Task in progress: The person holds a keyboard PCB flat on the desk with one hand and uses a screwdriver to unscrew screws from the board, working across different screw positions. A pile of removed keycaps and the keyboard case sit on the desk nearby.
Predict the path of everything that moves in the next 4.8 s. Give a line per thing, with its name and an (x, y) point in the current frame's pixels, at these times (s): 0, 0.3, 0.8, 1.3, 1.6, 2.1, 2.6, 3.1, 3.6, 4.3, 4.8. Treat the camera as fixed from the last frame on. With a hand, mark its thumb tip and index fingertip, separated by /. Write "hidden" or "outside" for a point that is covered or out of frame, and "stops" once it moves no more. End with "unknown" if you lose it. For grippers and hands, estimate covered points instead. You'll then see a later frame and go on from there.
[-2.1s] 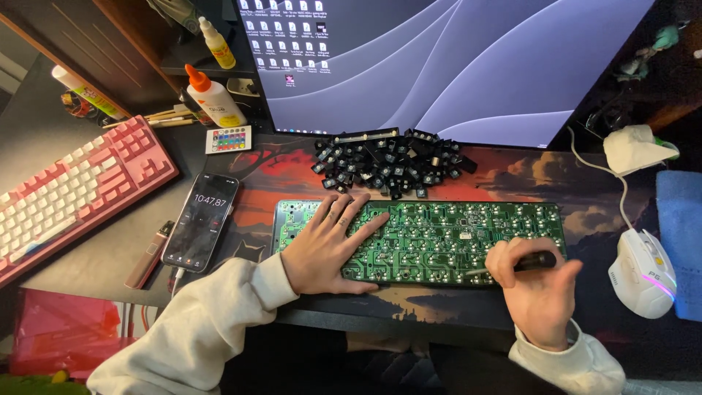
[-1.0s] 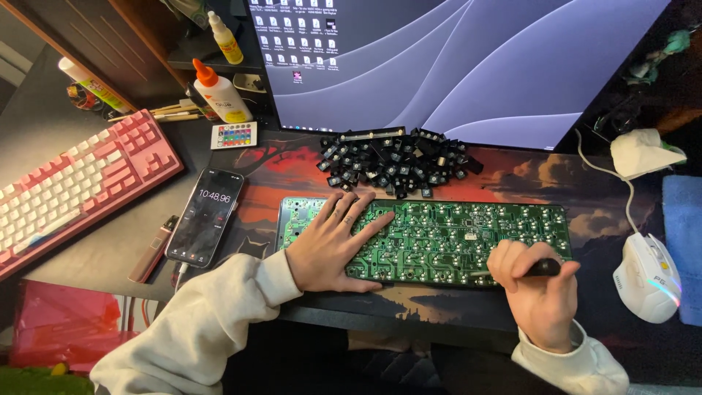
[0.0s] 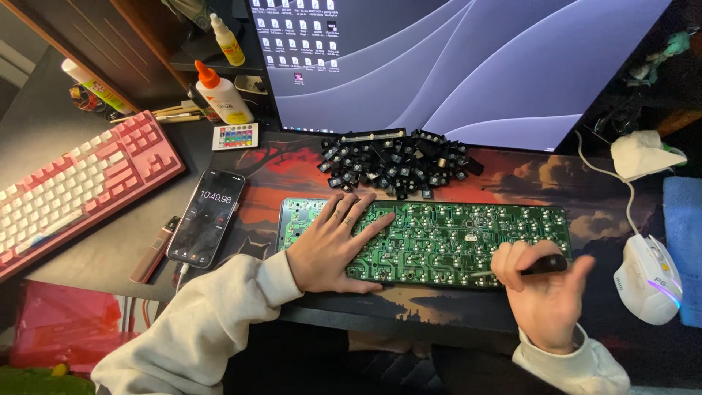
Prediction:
black-handled screwdriver: (531, 267) (521, 269) (520, 268) (518, 273) (523, 265) (520, 270) (524, 273) (516, 274) (517, 275) (528, 269) (527, 268)
right hand: (590, 259)/(521, 272) (555, 283)/(531, 260) (553, 280)/(527, 261) (543, 282)/(525, 263) (586, 272)/(517, 254) (543, 282)/(525, 263) (547, 288)/(533, 264) (539, 287)/(523, 267) (536, 290)/(527, 267) (559, 281)/(531, 256) (560, 280)/(531, 257)

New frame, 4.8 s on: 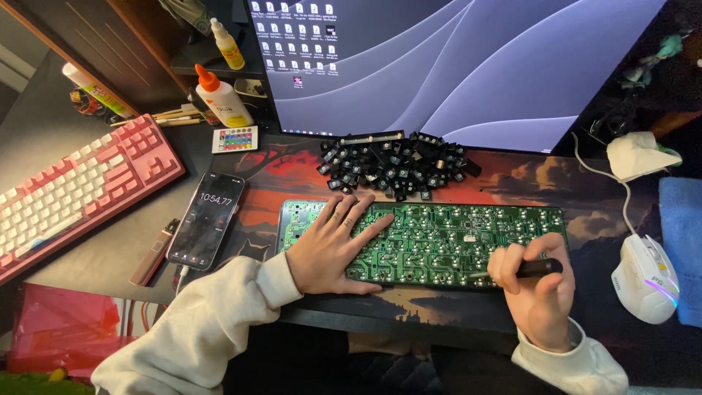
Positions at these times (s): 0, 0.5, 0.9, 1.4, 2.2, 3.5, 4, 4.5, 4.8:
black-handled screwdriver: (525, 269) (523, 268) (523, 269) (528, 259) (518, 260) (507, 267) (498, 271) (498, 269) (488, 273)
left hand: (382, 286)/(389, 213) (383, 288)/(389, 214) (383, 285)/(392, 212) (388, 282)/(402, 209) (396, 279)/(408, 206) (391, 284)/(402, 209) (387, 286)/(395, 211) stops
right hand: (558, 280)/(529, 258) (554, 280)/(531, 259) (552, 281)/(539, 260) (554, 265)/(541, 251) (561, 261)/(497, 270) (549, 273)/(484, 278) (538, 279)/(500, 262) (546, 271)/(500, 260) (510, 284)/(501, 264)

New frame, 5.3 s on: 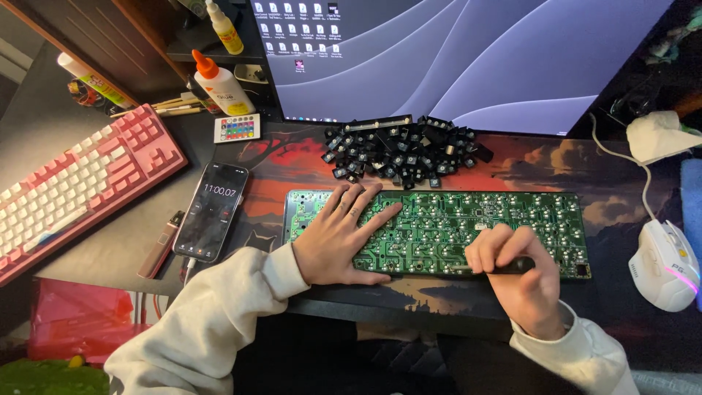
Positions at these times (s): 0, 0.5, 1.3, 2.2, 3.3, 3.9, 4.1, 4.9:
right hand: (530, 274)/(504, 266) (524, 274)/(503, 263) (543, 268)/(499, 251) (552, 250)/(491, 270) (546, 254)/(498, 275) (527, 274)/(506, 262) (537, 270)/(506, 258) (538, 262)/(497, 274)

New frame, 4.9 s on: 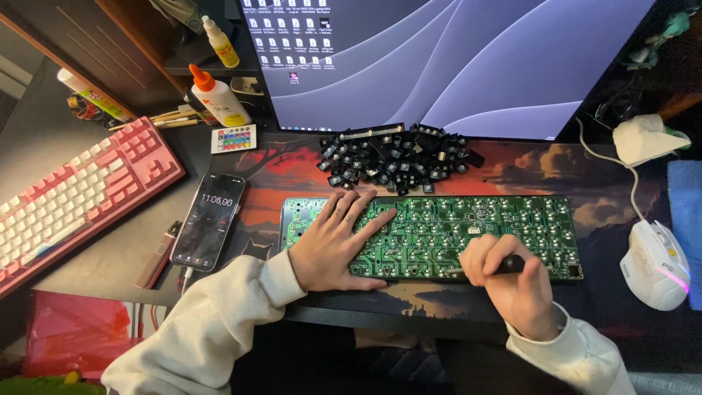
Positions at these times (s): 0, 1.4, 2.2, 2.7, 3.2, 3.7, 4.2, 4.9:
right hand: (529, 262)/(491, 275) (548, 256)/(492, 258) (514, 276)/(501, 258) (514, 275)/(497, 261) (516, 275)/(500, 259) (510, 277)/(499, 258) (515, 272)/(497, 262) (516, 271)/(499, 262)

